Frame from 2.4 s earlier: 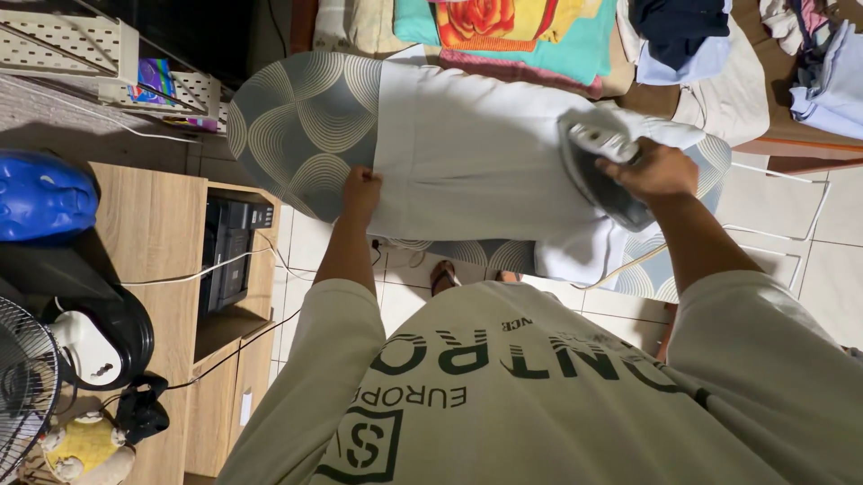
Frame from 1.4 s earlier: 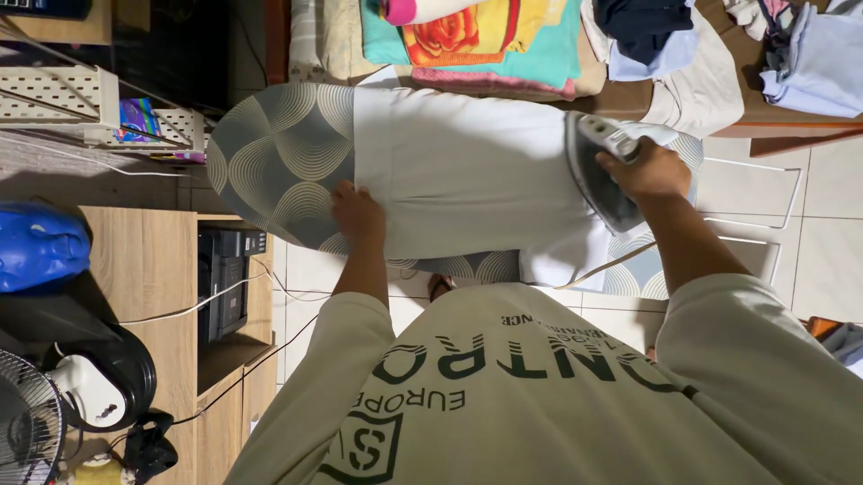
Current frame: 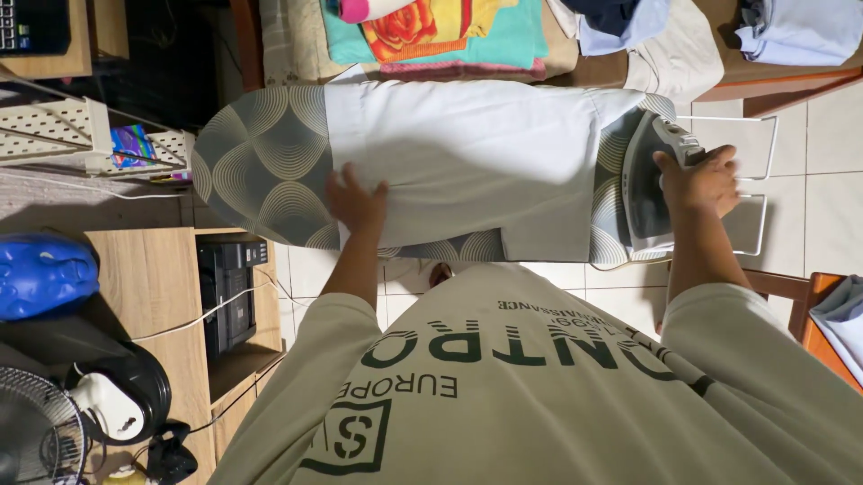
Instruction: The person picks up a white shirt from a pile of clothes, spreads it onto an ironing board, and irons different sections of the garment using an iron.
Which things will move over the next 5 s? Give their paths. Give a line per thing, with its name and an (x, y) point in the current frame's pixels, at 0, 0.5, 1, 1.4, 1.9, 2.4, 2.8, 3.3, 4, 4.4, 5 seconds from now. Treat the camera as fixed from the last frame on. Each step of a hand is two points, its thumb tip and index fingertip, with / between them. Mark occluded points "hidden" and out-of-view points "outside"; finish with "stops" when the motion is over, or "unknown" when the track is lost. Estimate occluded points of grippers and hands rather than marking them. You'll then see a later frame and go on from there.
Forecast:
white and grey steam iron: (661, 179) (681, 178) (681, 178) (674, 172) (516, 229) (477, 208) (390, 185) (391, 209) (460, 198) (523, 214) (520, 214)
white short-sleeved shirt: (472, 162) (463, 162) (472, 176) (467, 172) (451, 168) (442, 155) (457, 154) (461, 165) (440, 160) (424, 163) (424, 163)
left hand: (385, 186)/(348, 165) (351, 168)/(349, 172) (350, 234)/(334, 229) (341, 186)/(321, 191) (328, 185)/(316, 188) (328, 187)/(326, 185) (331, 189)/(330, 190) (331, 190)/(331, 189) (359, 194)/(344, 189) (374, 196)/(341, 161) (425, 229)/(411, 174)
right hand: (654, 160)/(710, 160) (575, 167)/(573, 160) (599, 247)/(592, 245) (676, 167)/(730, 154) (505, 223)/(544, 211) (466, 209)/(495, 187) (368, 177)/(404, 164) (380, 203)/(410, 185) (452, 181)/(485, 171) (516, 202)/(551, 204) (518, 197)/(553, 198)

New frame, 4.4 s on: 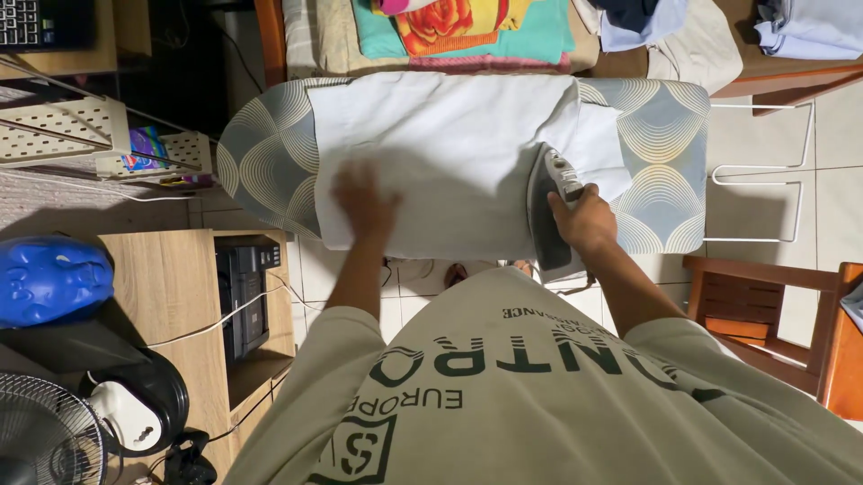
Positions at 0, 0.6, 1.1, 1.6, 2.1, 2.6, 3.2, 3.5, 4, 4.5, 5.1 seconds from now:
white and grey steam iron: (557, 209) (553, 208) (566, 219) (674, 168) (715, 162) (715, 162) (647, 157) (537, 199) (390, 171) (503, 187) (541, 178)
white short-sleeved shirt: (458, 162) (458, 162) (458, 162) (458, 162) (465, 165) (492, 186) (477, 171) (465, 180) (476, 182) (464, 193) (458, 186)
left hand: (403, 193)/(371, 158) (454, 226)/(440, 171) (456, 225)/(442, 171) (432, 206)/(411, 170) (353, 201)/(298, 195) (382, 232)/(369, 229) (352, 188)/(332, 189) (340, 184)/(331, 187) (342, 190)/(336, 189) (343, 193)/(338, 192) (339, 186)/(327, 178)
right hand: (550, 197)/(583, 198) (551, 191)/(584, 192) (559, 206)/(592, 201) (665, 145)/(705, 147) (580, 208)/(589, 212) (627, 232)/(646, 246) (647, 163)/(684, 136) (531, 211)/(551, 173) (381, 181)/(397, 152) (494, 196)/(517, 171) (531, 185)/(557, 162)

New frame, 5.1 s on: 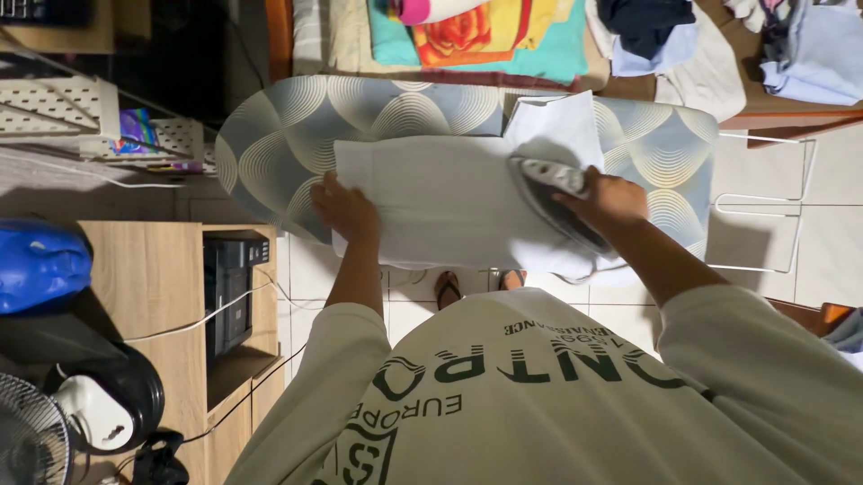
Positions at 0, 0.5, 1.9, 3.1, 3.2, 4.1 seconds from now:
white and grey steam iron: (561, 198) (595, 188) (604, 160) (743, 265) stops
white short-sleeved shirt: (472, 199) (475, 197) (475, 197) (491, 210) (495, 212) (487, 234)
left hand: (351, 189)/(339, 180) (506, 192)/(514, 134) (508, 194)/(492, 109) (382, 276)/(335, 253) (383, 283)/(350, 252) (366, 342)/(361, 337)
right hand: (550, 204)/(577, 184) (583, 173)/(619, 172) (571, 159)/(603, 148) (578, 320)/(608, 291) (574, 320)/(603, 293) (557, 345)/(544, 339)

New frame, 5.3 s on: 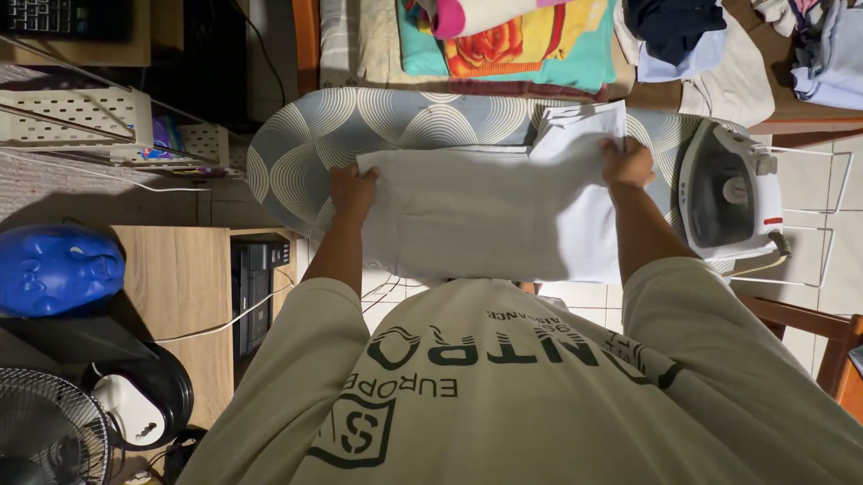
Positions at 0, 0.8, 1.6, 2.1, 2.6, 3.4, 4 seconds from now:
white short-sleeved shirt: (485, 209) (514, 112) (455, 176) (448, 183) (413, 194) outside outside
left hand: (378, 171)/(370, 175) (307, 152)/(294, 131) (363, 208)/(370, 186) (513, 254)/(492, 190) (464, 218)/(472, 213) (341, 466)/(344, 421) outside
right hand: (600, 145)/(610, 154) (647, 86)/(649, 69) (547, 169)/(562, 159) (557, 160)/(567, 135) (478, 186)/(485, 179) outside outside

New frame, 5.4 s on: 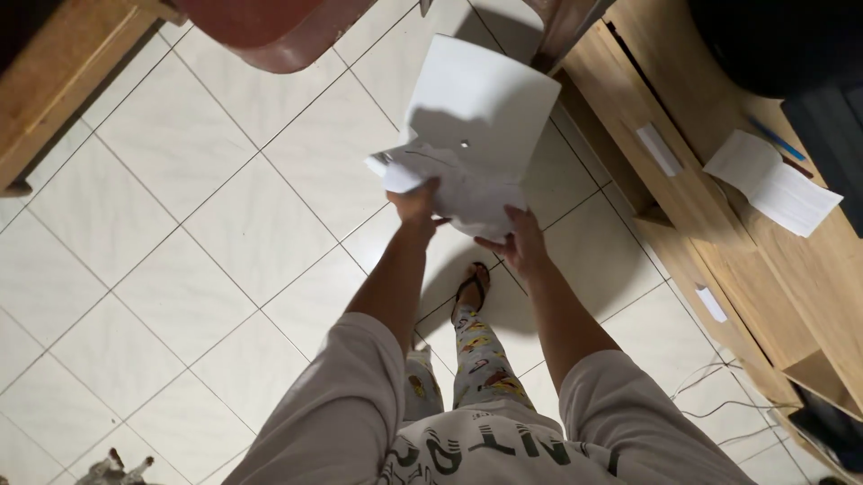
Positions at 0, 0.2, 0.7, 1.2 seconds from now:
white short-sleeved shirt: (452, 186) (431, 177) (413, 178) (384, 263)
left hand: (442, 175)/(398, 179) (409, 173)/(364, 165) (392, 164)/(344, 173) (649, 418)/(644, 402)
right hand: (508, 207)/(509, 201) (471, 211)/(476, 204) (461, 231)/(468, 232) (697, 412)/(684, 400)

